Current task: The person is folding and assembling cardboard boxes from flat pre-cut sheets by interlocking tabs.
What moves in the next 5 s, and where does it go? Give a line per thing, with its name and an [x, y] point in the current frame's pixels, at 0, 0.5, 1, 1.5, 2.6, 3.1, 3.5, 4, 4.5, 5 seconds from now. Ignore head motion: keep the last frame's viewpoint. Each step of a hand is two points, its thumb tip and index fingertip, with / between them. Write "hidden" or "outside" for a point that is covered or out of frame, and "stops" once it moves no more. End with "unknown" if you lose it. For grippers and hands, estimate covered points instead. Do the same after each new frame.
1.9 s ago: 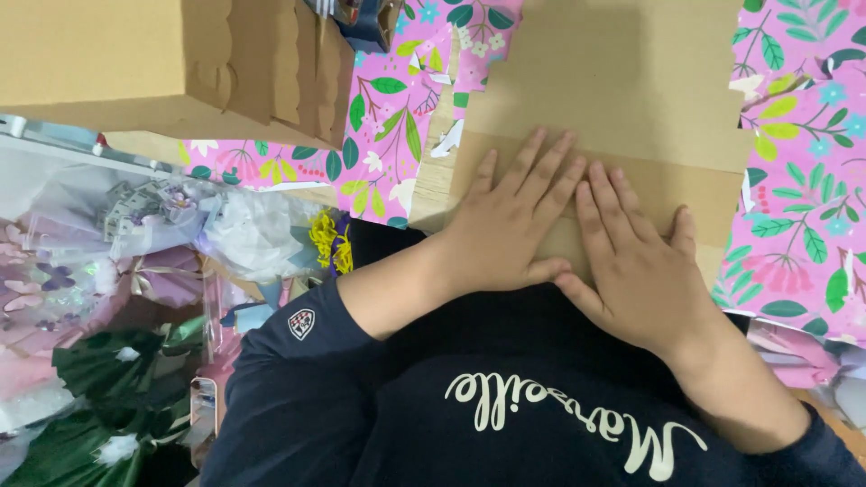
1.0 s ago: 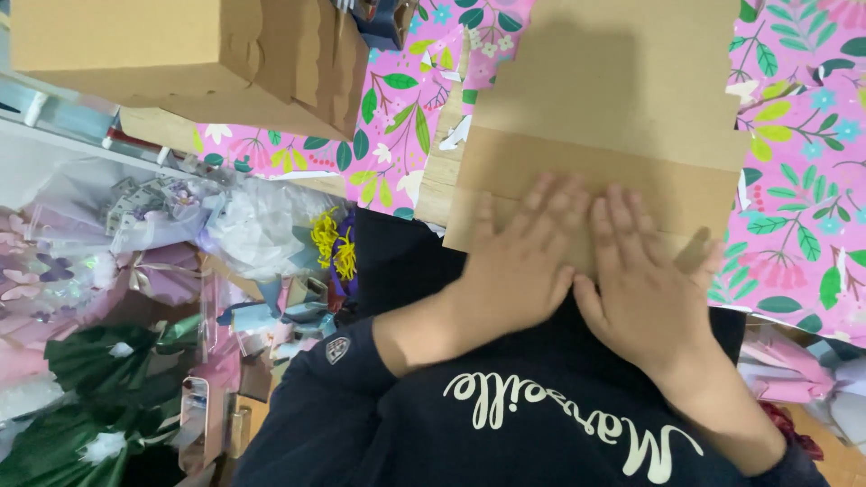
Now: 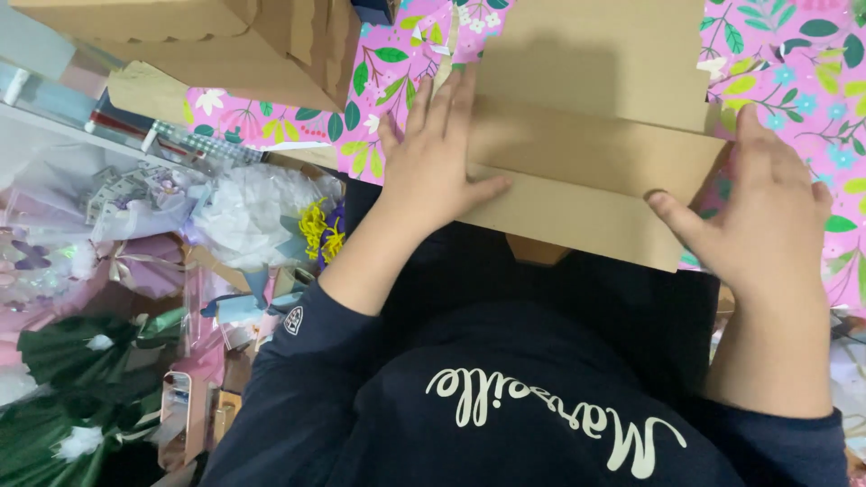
flat pre-cut cardboard box sheet: [595, 101] [585, 95] [598, 102] [593, 78] [592, 84] [590, 85] [586, 89] [587, 89] [582, 78] [604, 86]
left hand: [505, 185]/[476, 85] [438, 183]/[458, 189] [465, 234]/[470, 145] [491, 121]/[466, 80] [555, 226]/[554, 137] [526, 224]/[507, 132] [557, 253]/[557, 169] [488, 227]/[491, 159] [460, 178]/[450, 143] [454, 174]/[431, 139]
right hand: [659, 197]/[752, 110] [675, 239]/[677, 199] [742, 217]/[743, 209] [726, 105]/[732, 104] [527, 242]/[555, 160] [602, 224]/[647, 153] [578, 235]/[586, 170] [656, 220]/[689, 167] [682, 201]/[714, 161] [746, 211]/[788, 168]

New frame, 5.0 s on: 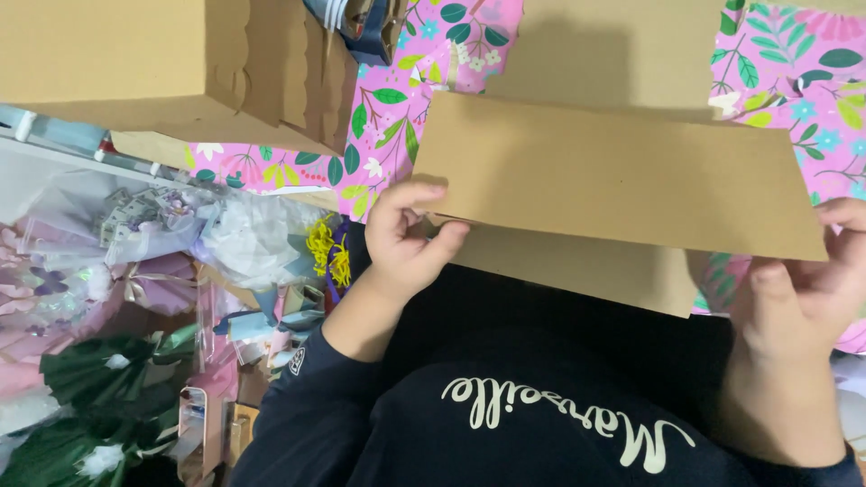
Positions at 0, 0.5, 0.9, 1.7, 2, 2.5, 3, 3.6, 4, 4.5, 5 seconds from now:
flat pre-cut cardboard box sheet: [616, 135] [609, 121] [608, 135] [605, 139] [605, 157] [603, 161] [597, 169] [582, 243] [593, 229] [650, 112] [631, 124]
left hand: [459, 226]/[434, 191] [492, 195]/[416, 109] [497, 198]/[429, 108] [489, 202]/[420, 116] [480, 243]/[416, 141] [465, 209]/[430, 148] [442, 213]/[459, 201] [456, 255]/[467, 225] [461, 217]/[490, 210] [522, 147]/[486, 93] [524, 156]/[540, 169]
right hand: [770, 266]/[817, 217] [782, 193]/[804, 193] [669, 226]/[671, 205] [657, 226]/[714, 173] [750, 280]/[725, 225] [729, 249]/[744, 225] [677, 263]/[702, 192] [656, 278]/[649, 240] [672, 263]/[641, 246] [690, 206]/[744, 170] [678, 196]/[810, 138]

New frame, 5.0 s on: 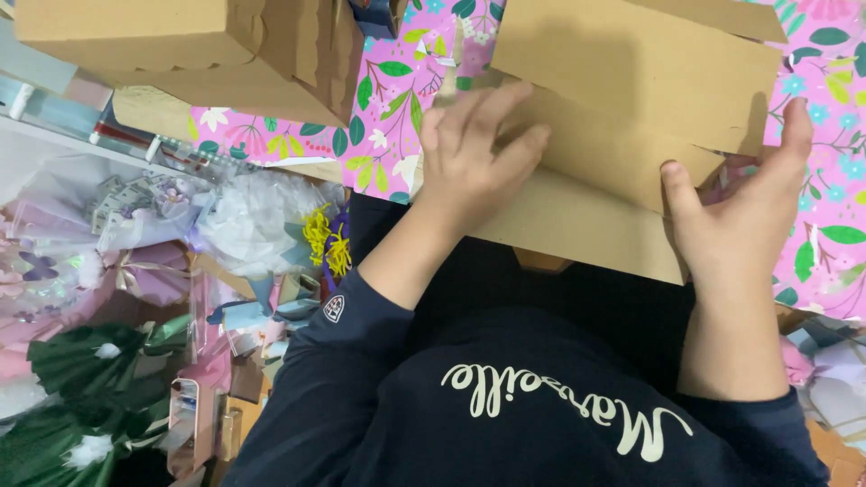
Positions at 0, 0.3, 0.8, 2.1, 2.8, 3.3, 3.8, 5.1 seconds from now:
flat pre-cut cardboard box sheet: [629, 95] [630, 94] [626, 108] [607, 103] [606, 105] [591, 114] [625, 110] [634, 105]
left hand: [527, 126]/[542, 137] [552, 178]/[565, 167] [547, 231]/[565, 166] [562, 236]/[576, 170] [503, 188]/[501, 140] [502, 175]/[476, 119] [521, 169]/[461, 80] [527, 101]/[519, 126]
right hand: [673, 169]/[799, 107] [677, 169]/[792, 105] [543, 254]/[565, 179] [610, 257]/[622, 185] [613, 267]/[634, 199] [703, 265]/[755, 203] [744, 256]/[767, 223] [738, 143]/[772, 89]

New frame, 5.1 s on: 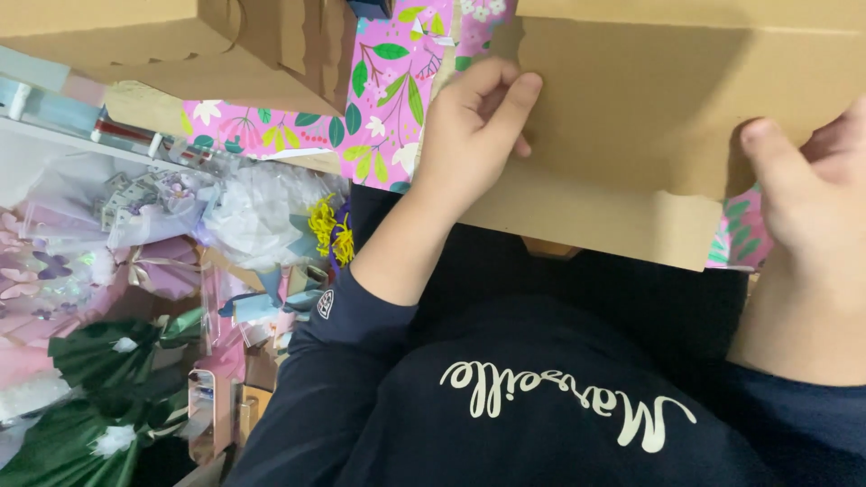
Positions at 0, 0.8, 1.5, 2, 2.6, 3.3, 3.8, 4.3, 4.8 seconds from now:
flat pre-cut cardboard box sheet: [649, 81] [650, 100] [643, 73] [653, 65] [629, 64] [621, 66] [613, 67] stops
left hand: [531, 83]/[524, 110] [531, 167]/[534, 128] [538, 151]/[515, 131] [549, 109]/[505, 118] [542, 114]/[495, 132] [542, 119]/[496, 25] [553, 159]/[582, 123] [564, 183]/[577, 128] [520, 173]/[534, 129]
right hand: [764, 119]/[804, 58] [693, 172]/[726, 126] [695, 148]/[705, 176] [670, 156]/[694, 145] [677, 125]/[713, 66] [660, 131]/[761, 24] [601, 172]/[600, 136] [610, 203]/[617, 137] [676, 205]/[678, 147]

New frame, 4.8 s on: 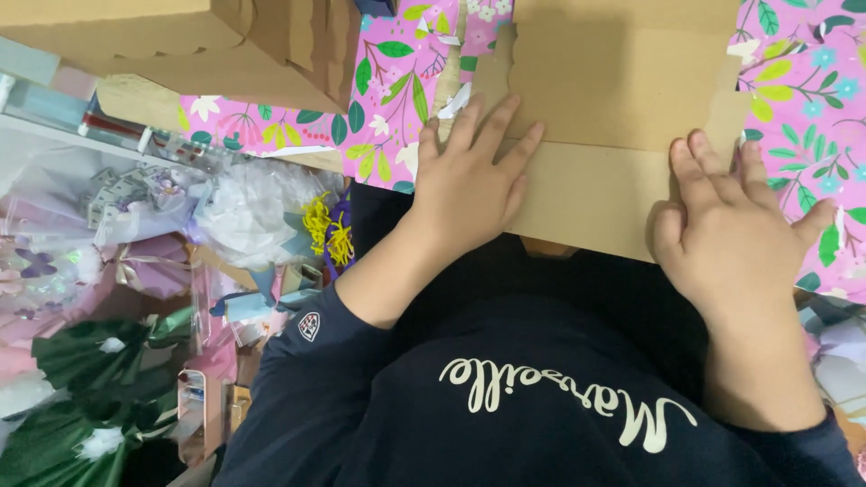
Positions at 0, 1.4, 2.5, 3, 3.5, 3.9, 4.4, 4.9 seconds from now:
flat pre-cut cardboard box sheet: [618, 70] [631, 124] [592, 121] [592, 116] [598, 98] [602, 98] [596, 100] [591, 105]
left hand: [524, 173]/[538, 129] [393, 158]/[386, 142] [594, 265]/[605, 192] [625, 237]/[614, 213] [652, 177]/[632, 160] [654, 144]/[662, 133] [624, 200]/[650, 171] [647, 252]/[660, 181]
right hand: [679, 206]/[680, 148] [812, 161]/[863, 156] [716, 258]/[726, 223] [730, 243]/[727, 225] [750, 198]/[802, 160] [752, 175]/[804, 144] [696, 204]/[710, 179] [661, 257]/[680, 191]

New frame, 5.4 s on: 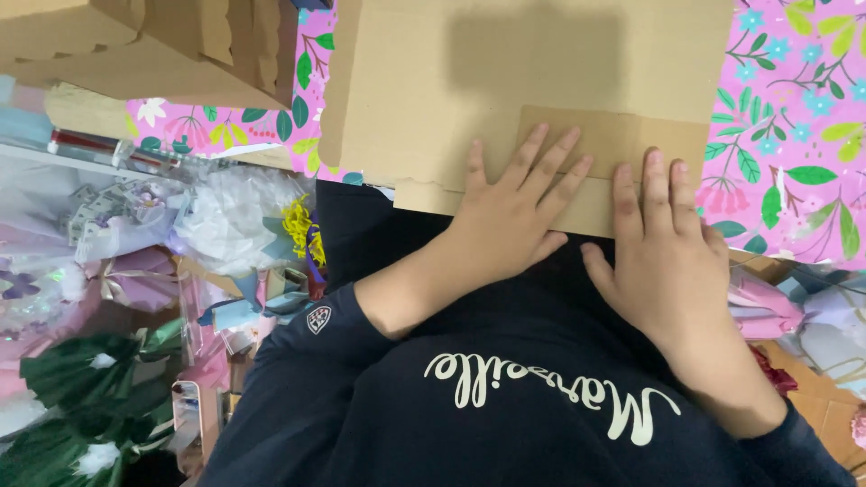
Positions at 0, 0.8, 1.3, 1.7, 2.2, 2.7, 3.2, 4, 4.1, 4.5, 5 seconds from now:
flat pre-cut cardboard box sheet: [528, 88] [589, 71] [571, 56] [568, 51] [568, 51] [571, 55] [562, 59] [541, 65] [540, 65] [549, 61] [557, 59]
left hand: [569, 239]/[589, 159] [471, 175]/[473, 160] [451, 144]/[471, 157] [454, 141]/[485, 133] [457, 136]/[470, 135] [510, 209]/[490, 144] [519, 213]/[512, 148] [441, 183]/[422, 173] [437, 170]/[421, 173] [411, 135]/[424, 152] [520, 209]/[512, 138]
right hand: [587, 249]/[627, 166] [572, 204]/[588, 162] [599, 144]/[567, 134] [592, 113]/[571, 103] [576, 109]/[570, 107] [524, 207]/[531, 137] [523, 208]/[525, 137] [536, 176]/[547, 139] [537, 176]/[546, 140] [532, 193]/[543, 122] [512, 203]/[532, 107]

